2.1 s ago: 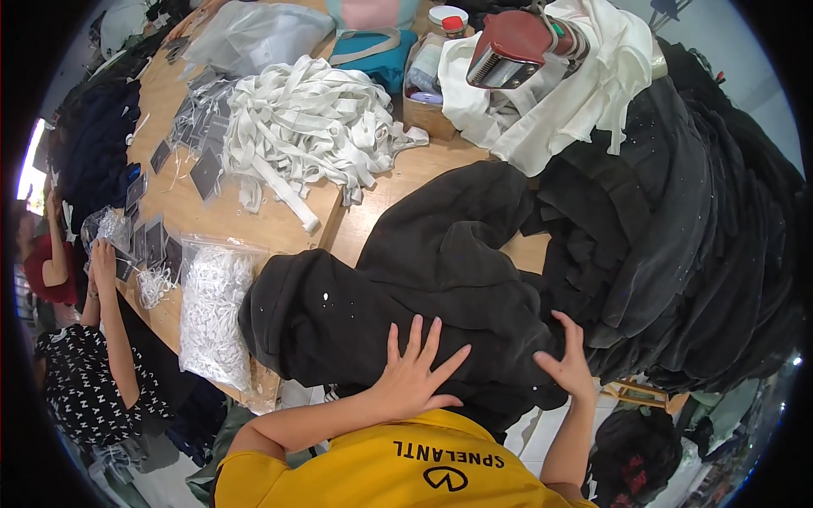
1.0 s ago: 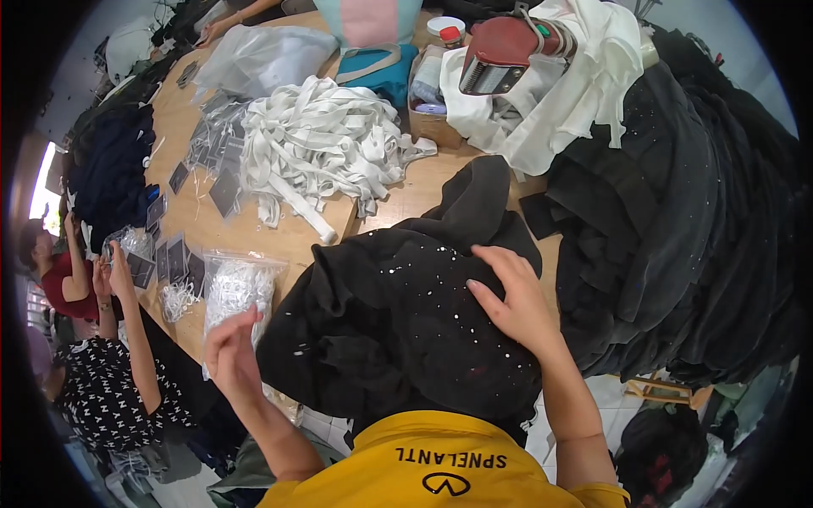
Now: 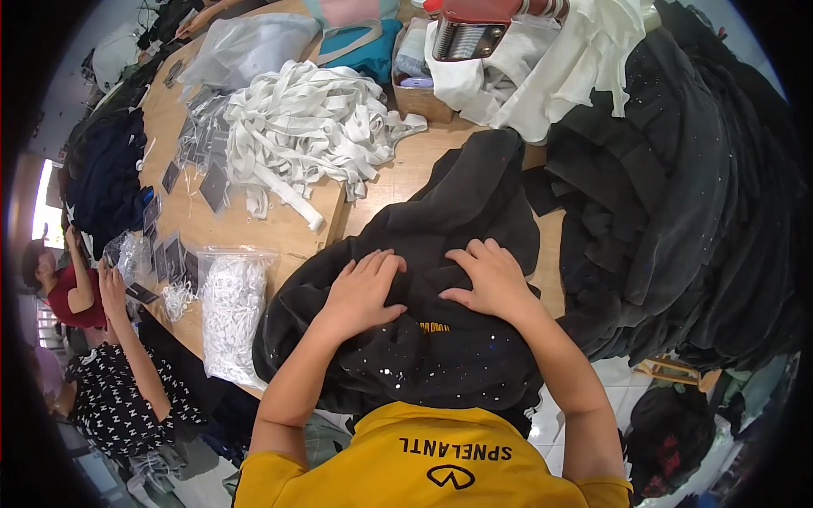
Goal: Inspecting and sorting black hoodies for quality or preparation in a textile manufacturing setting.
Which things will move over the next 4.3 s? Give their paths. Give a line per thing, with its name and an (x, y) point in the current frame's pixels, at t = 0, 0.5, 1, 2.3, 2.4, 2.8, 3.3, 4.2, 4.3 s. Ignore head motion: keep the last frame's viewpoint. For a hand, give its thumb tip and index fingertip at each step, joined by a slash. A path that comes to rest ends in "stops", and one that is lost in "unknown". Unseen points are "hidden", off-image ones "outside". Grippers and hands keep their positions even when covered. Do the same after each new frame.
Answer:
black paint-speckled hoodie: (419, 298) (418, 301) (422, 301) (457, 259) (457, 272) (461, 272) (447, 270) (431, 227) (432, 226)
left hand: (398, 308)/(397, 268) (409, 300)/(434, 267) (430, 269)/(426, 274) (484, 177)/(504, 125) (502, 218)/(524, 171) (456, 263)/(449, 234) (422, 208)/(426, 188) (385, 125)/(364, 103) (382, 129)/(357, 106)
right hand: (451, 292)/(454, 256) (455, 281)/(461, 270) (453, 278)/(454, 278) (558, 168)/(537, 116) (533, 222)/(515, 119) (510, 273)/(550, 235) (507, 220)/(522, 200) (499, 95)/(534, 80) (499, 92)/(536, 78)

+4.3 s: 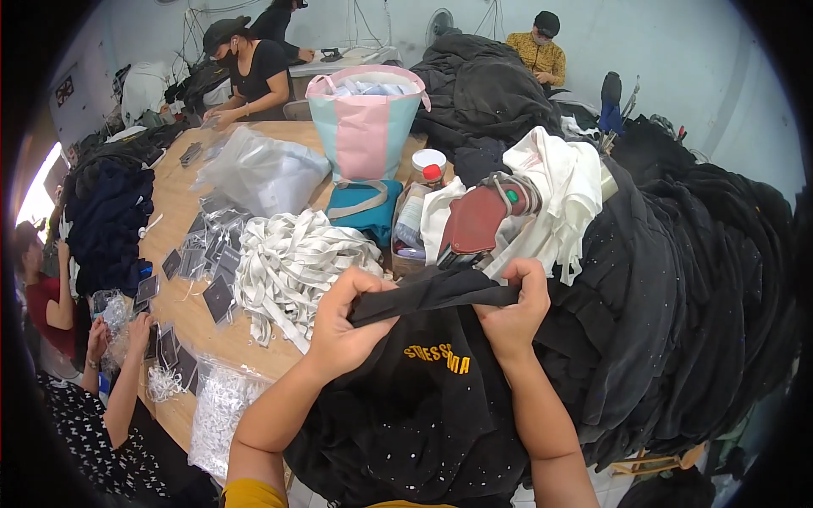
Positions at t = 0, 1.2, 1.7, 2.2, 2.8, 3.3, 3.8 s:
black paint-speckled hoodie: (426, 387) (429, 405) (431, 404) (429, 404) (429, 402) (438, 386) (442, 385)
left hand: (394, 316)/(380, 298) (432, 363)/(442, 346) (376, 430)/(391, 399) (308, 426)/(296, 408) (336, 386)/(327, 306) (338, 463)/(333, 444) (453, 378)/(460, 349)
right hand: (480, 283)/(508, 276) (525, 348)/(547, 346) (512, 425)/(520, 416) (517, 471)/(525, 455) (538, 364)/(545, 353) (565, 415)/(584, 395) (525, 392)/(509, 375)

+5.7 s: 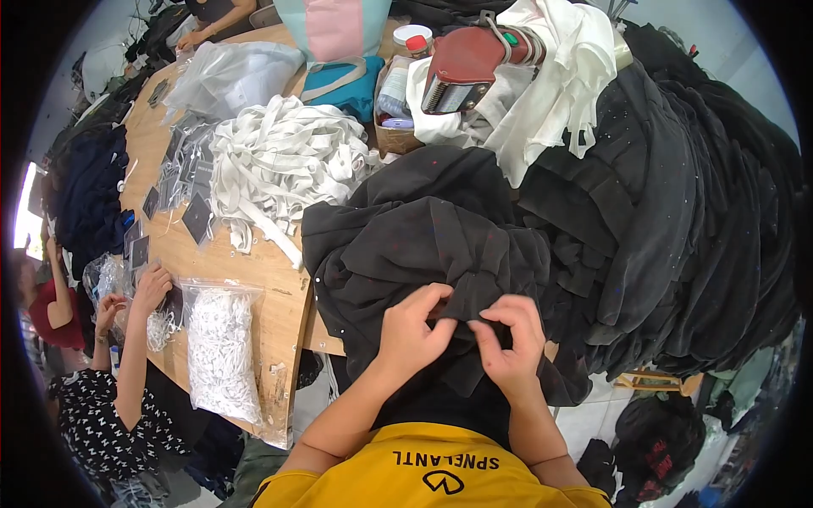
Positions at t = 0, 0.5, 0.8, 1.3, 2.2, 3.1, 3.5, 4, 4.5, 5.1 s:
black paint-speckled hoodie: (434, 264) (436, 265) (432, 258) (417, 255) (422, 263) (428, 273) (430, 274) (441, 270) (451, 274) (420, 269)
left hand: (451, 311)/(449, 294) (420, 273)/(459, 267) (400, 225)/(469, 217) (392, 249)/(456, 237) (358, 152)/(430, 136) (365, 154)/(450, 130) (371, 153)/(462, 130) (483, 237)/(488, 201) (131, 339)/(113, 316) (489, 347)/(455, 268)
right hand: (476, 323)/(488, 306) (509, 308)/(486, 286) (521, 253)/(488, 228) (518, 188)/(480, 198) (527, 158)/(482, 132) (560, 162)/(514, 137) (569, 166)/(524, 142) (525, 215)/(536, 188) (544, 377)/(575, 360) (545, 293)/(507, 280)

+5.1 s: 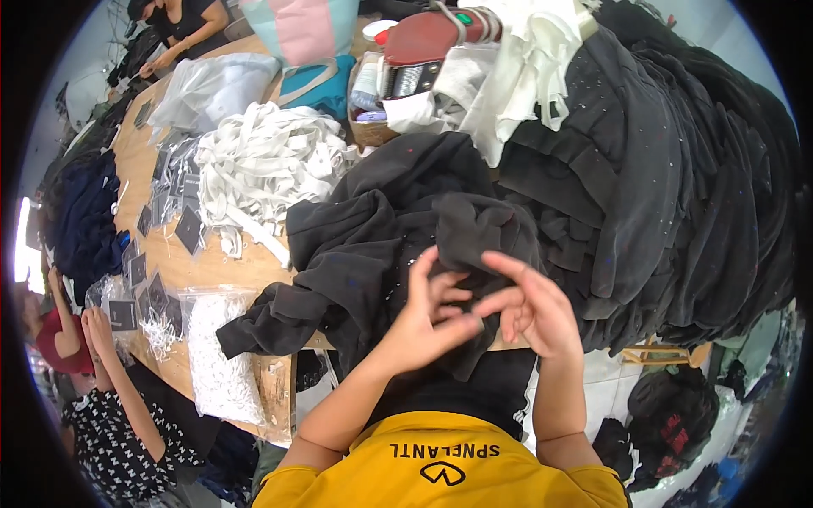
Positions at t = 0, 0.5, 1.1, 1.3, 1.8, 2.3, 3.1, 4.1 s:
black paint-speckled hoodie: (400, 254) (401, 246) (396, 248) (396, 246) (392, 247) (380, 254) (397, 249) (389, 248)
left hand: (477, 327)/(436, 251) (453, 293)/(447, 240) (447, 304)/(443, 279) (441, 309)/(447, 282) (408, 241)/(450, 237) (365, 153)/(415, 122) (343, 156)/(412, 122) (361, 179)/(422, 151)
right hand: (529, 267)/(490, 258) (501, 296)/(495, 266) (472, 317)/(482, 270) (493, 294)/(486, 268) (504, 263)/(468, 243) (550, 163)/(501, 136) (537, 132)/(486, 116) (520, 168)/(492, 159)

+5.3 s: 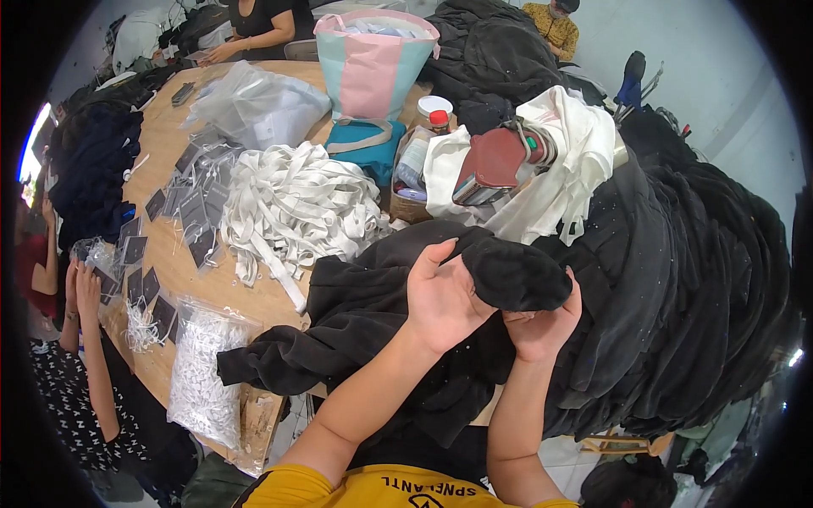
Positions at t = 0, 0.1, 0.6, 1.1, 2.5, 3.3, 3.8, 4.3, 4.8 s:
black paint-speckled hoodie: (426, 330) (425, 331) (441, 340) (426, 337) (418, 323) (434, 331) (425, 333) (430, 349) (437, 349)
left hand: (440, 238)/(505, 237) (436, 244)/(505, 242) (397, 223)/(483, 217) (470, 293)/(496, 269) (270, 316)/(270, 301) (246, 361)/(200, 307) (358, 389)/(374, 379) (457, 485)/(472, 466) (422, 379)/(412, 373)
right hand: (564, 275)/(544, 256) (567, 276)/(551, 258) (549, 268)/(524, 246) (526, 334)/(518, 288) (477, 360)/(463, 349) (619, 337)/(608, 311) (533, 347)/(531, 339) (557, 355)/(556, 350) (544, 362)/(539, 352)

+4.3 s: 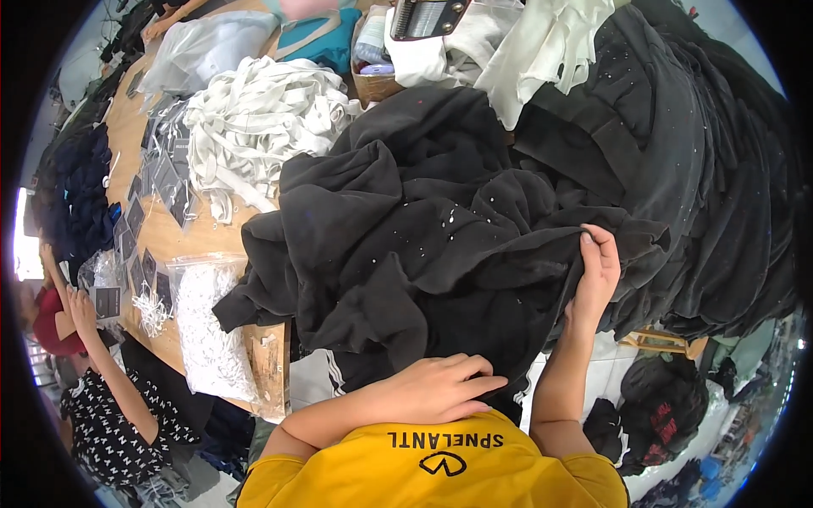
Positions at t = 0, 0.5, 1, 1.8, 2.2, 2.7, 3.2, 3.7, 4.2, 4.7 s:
black paint-speckled hoodie: (432, 241) (438, 240) (417, 238) (416, 219) (412, 226) (405, 226) (407, 214) (412, 217) (430, 219) (432, 218)
left hand: (482, 409)/(499, 383) (426, 279)/(414, 274) (325, 236)/(353, 221) (321, 199)/(356, 172) (321, 201)/(364, 176) (298, 235)/(334, 202) (427, 275)/(415, 244) (436, 102)/(431, 96) (479, 123)/(464, 102) (300, 286)/(281, 282)
right hand: (586, 235)/(585, 228) (571, 244)/(563, 232) (559, 228)/(553, 213) (417, 321)/(421, 282) (398, 349)/(389, 345) (418, 275)/(415, 284) (465, 210)/(465, 236) (531, 106)/(530, 83) (580, 164)/(579, 156) (628, 273)/(657, 267)

